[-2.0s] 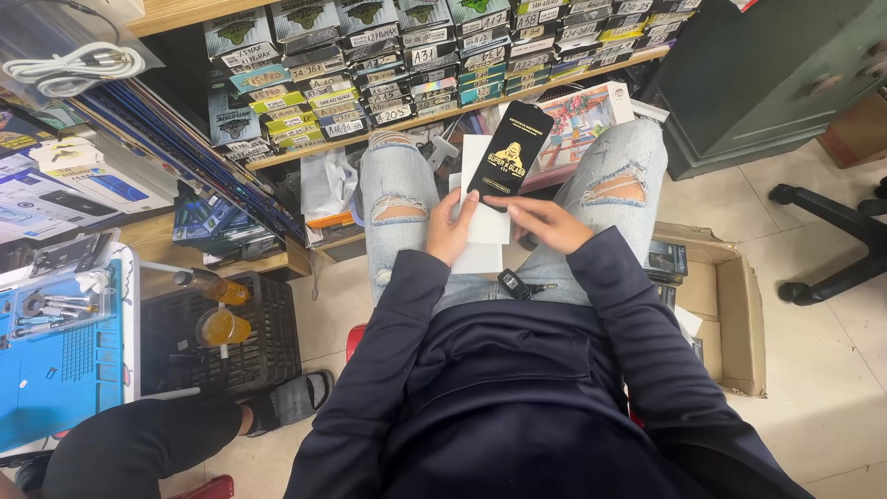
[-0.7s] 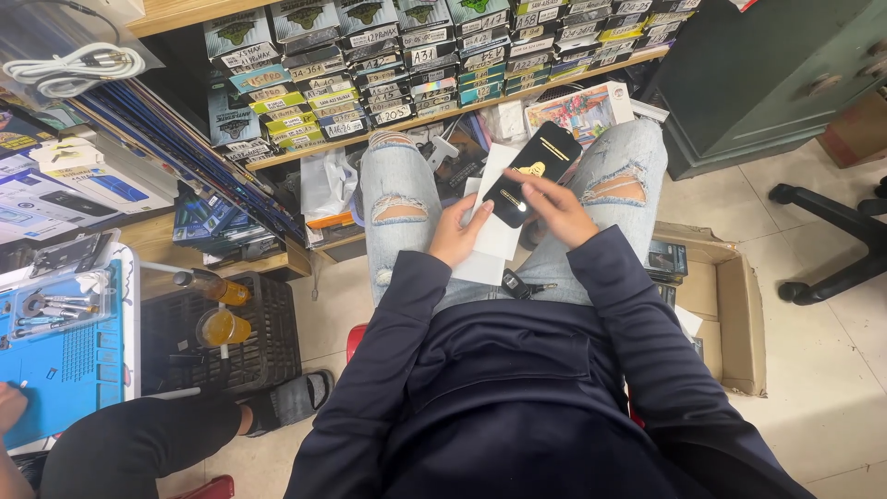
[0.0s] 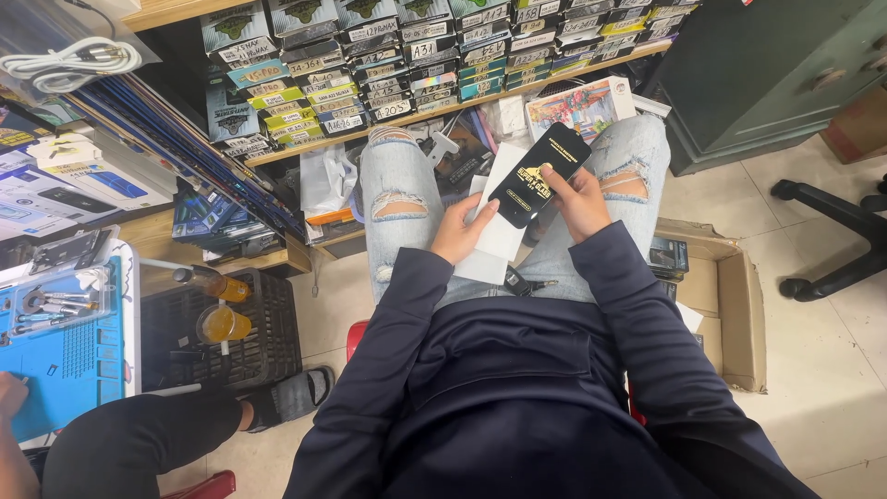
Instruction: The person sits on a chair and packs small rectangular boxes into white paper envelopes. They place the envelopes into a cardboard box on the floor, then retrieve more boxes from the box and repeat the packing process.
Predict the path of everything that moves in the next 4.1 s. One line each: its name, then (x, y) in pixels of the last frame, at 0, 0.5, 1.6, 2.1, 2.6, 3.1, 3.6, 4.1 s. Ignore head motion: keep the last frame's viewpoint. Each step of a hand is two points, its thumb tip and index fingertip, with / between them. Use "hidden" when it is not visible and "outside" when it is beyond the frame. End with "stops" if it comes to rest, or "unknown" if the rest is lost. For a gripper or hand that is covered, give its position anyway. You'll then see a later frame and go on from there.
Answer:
black screen protector with gold logo: (539, 175) (531, 187) (562, 153) (552, 156) (543, 165) (538, 166) (527, 171) (517, 175)
white paper envelope: (481, 268) (475, 178) (487, 185) (482, 184) stops
left hand: (502, 199)/(506, 198) (484, 191)/(484, 189) (504, 202)/(497, 197) stops
right hand: (540, 166)/(538, 161) (530, 171)/(533, 166) (571, 149)/(575, 141) (560, 156)/(563, 144) (540, 170)/(541, 158) (556, 161)/(572, 125) (540, 169)/(549, 134) (533, 182)/(534, 155)

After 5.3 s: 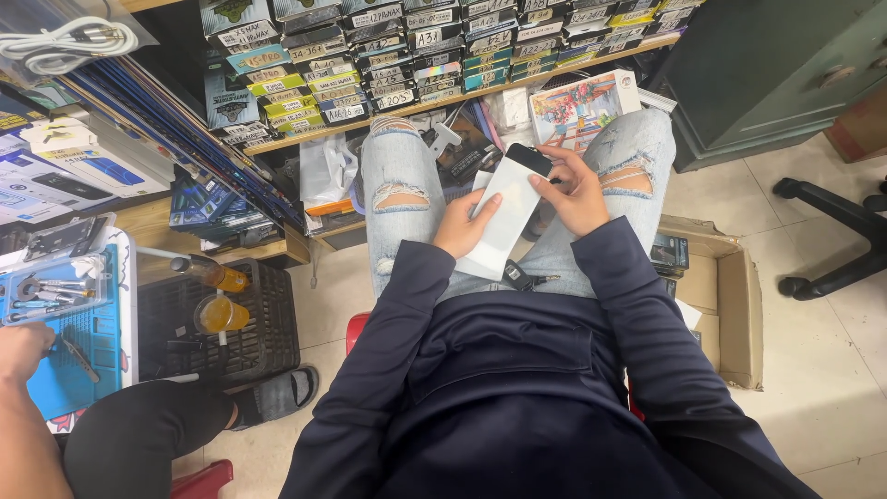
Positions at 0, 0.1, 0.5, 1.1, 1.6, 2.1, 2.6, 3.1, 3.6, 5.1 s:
white paper envelope: (500, 219) (500, 219) (505, 216) (613, 143) (719, 274) (662, 337) (657, 336) hidden hidden hidden
white paper envelope: (481, 179) (480, 179) (481, 179) (491, 222) (494, 226) (500, 224) (495, 218) (494, 216) (501, 221) (490, 209)
left hand: (504, 196)/(506, 196) (504, 196)/(506, 196) (506, 195)/(508, 195) (493, 188)/(506, 193) (497, 196)/(509, 198) (500, 202)/(516, 199) (492, 198)/(497, 175) (496, 197)/(491, 184) (508, 203)/(501, 191) (482, 182)/(491, 191)
right hand: (535, 178)/(541, 150) (533, 180)/(538, 153) (526, 181)/(529, 160) (611, 135)/(623, 128) (729, 273)/(740, 280) (664, 356)/(673, 362) (701, 247)/(705, 250) (523, 171)/(516, 160) (527, 174)/(524, 182) (596, 136)/(583, 146)

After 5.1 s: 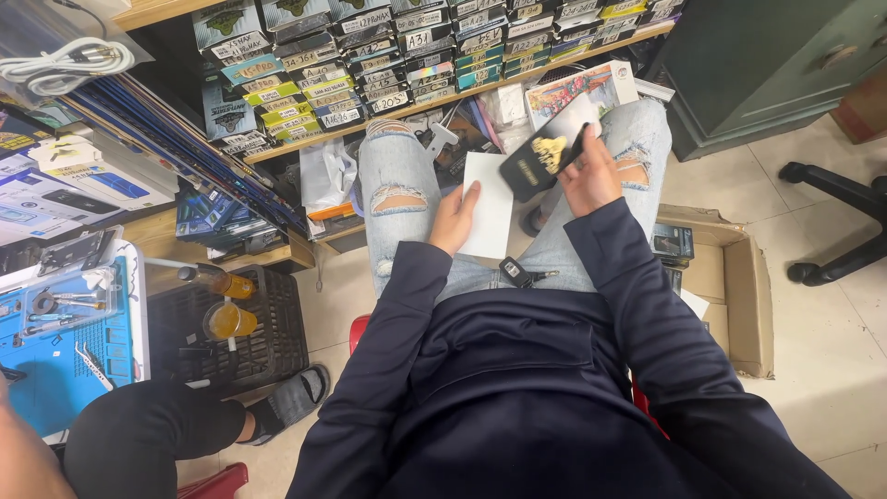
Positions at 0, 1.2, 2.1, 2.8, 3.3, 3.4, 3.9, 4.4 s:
white paper envelope: (486, 205) (490, 221) (492, 222) (496, 226) stops
black screen protector with gold logo: (549, 148) (512, 151) (510, 145) (523, 155) (515, 144) (516, 146) (532, 163) (525, 154)
left hand: (477, 179)/(487, 187) (487, 181)/(496, 193) (482, 181)/(491, 188) (493, 188)/(500, 201) (485, 186)/(493, 199) (487, 187)/(494, 199) (503, 194)/(509, 207) (493, 192)/(499, 205)
right hand: (590, 128)/(577, 138) (532, 154)/(516, 128) (524, 159)/(505, 177) (532, 148)/(527, 114) (496, 203)/(478, 178) (499, 195)/(481, 179) (557, 136)/(547, 112) (510, 173)/(504, 140)

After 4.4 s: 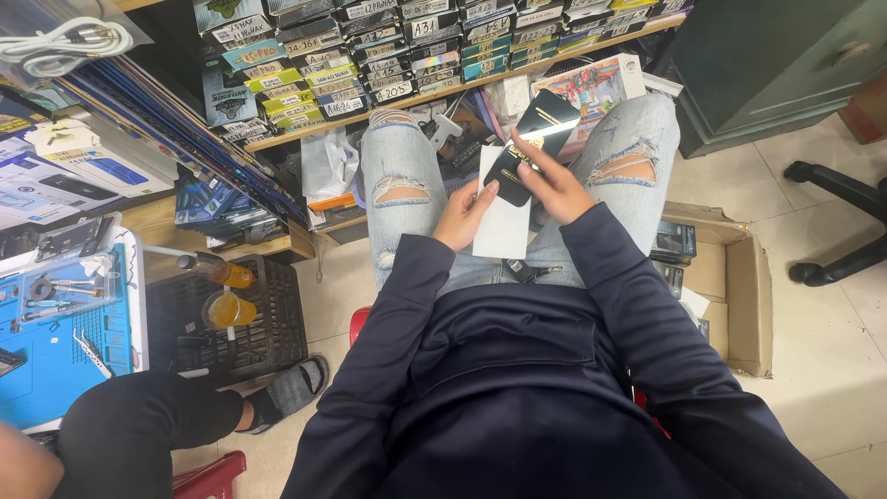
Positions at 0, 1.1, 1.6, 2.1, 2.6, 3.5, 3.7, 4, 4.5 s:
black screen protector with gold logo: (532, 147) (533, 151) (512, 133) (507, 127) (511, 130) (529, 146) (524, 140) (523, 137) (532, 144)
left hand: (498, 185)/(504, 198) (496, 186)/(506, 197) (486, 171)/(497, 179) (477, 170)/(489, 173) (483, 168)/(496, 176) (495, 183)/(505, 189) (490, 179)/(499, 189) (490, 176)/(500, 184) (500, 181)/(504, 189)
right hand: (516, 166)/(511, 132) (565, 130)/(577, 94) (508, 181)/(500, 148) (507, 192)/(489, 185) (530, 161)/(516, 181) (526, 162)/(528, 121) (503, 194)/(493, 155) (512, 183)/(495, 167) (531, 159)/(533, 141)

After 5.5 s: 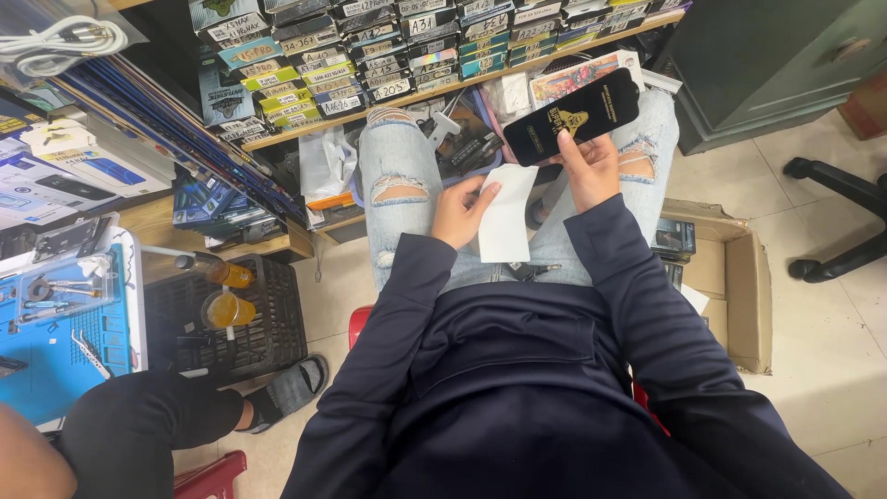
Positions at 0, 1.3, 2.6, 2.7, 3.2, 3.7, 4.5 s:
white paper envelope: (506, 213) (504, 217) (498, 216) (499, 215) (502, 209) (520, 188) (511, 208)
black screen protector with gold logo: (571, 118) (543, 129) (512, 149) (509, 151) hidden hidden hidden
left hand: (497, 185)/(495, 182) (498, 181)/(500, 184) (494, 182)/(500, 186) (488, 182)/(493, 187) (491, 179)/(495, 176) (509, 194)/(504, 188) (507, 199)/(505, 207)
right hand: (562, 135)/(566, 123) (536, 150)/(535, 140) (518, 170)/(523, 134) (513, 175)/(517, 141) (510, 173)/(512, 153) (531, 142)/(536, 118) (667, 221)/(667, 216)

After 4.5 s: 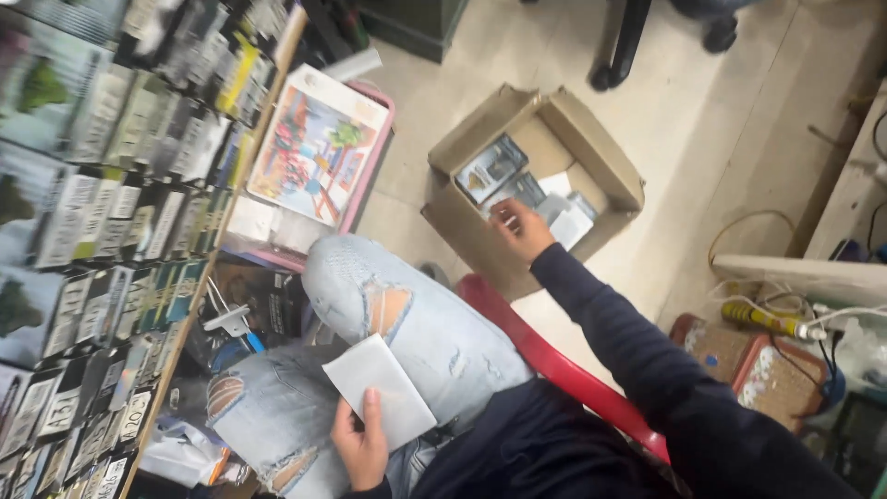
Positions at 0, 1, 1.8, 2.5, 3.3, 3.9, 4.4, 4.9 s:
white paper envelope: (571, 225) (571, 225) (558, 242) (541, 250) (548, 256) (569, 208) (528, 217) hidden
white paper envelope: (380, 392) (417, 277) (422, 275) (422, 269) (426, 267) (434, 247) (427, 240) (423, 264)
stack of white envelopes: (561, 215) (537, 238) (552, 241) (539, 254) (548, 260) (561, 208) (521, 220) (497, 259)
left hand: (369, 395)/(374, 393) (416, 277)/(406, 277) (421, 275)/(410, 274) (421, 270)/(408, 265) (424, 268)/(409, 259) (422, 242)/(427, 262) (415, 250)/(397, 222) (394, 269)/(412, 253)
right hand: (498, 222)/(494, 215) (558, 208)/(561, 194) (582, 221)/(586, 215) (565, 238)/(545, 224) (568, 250)/(554, 240) (559, 217)/(568, 210) (523, 226)/(523, 222) (510, 227)/(484, 240)

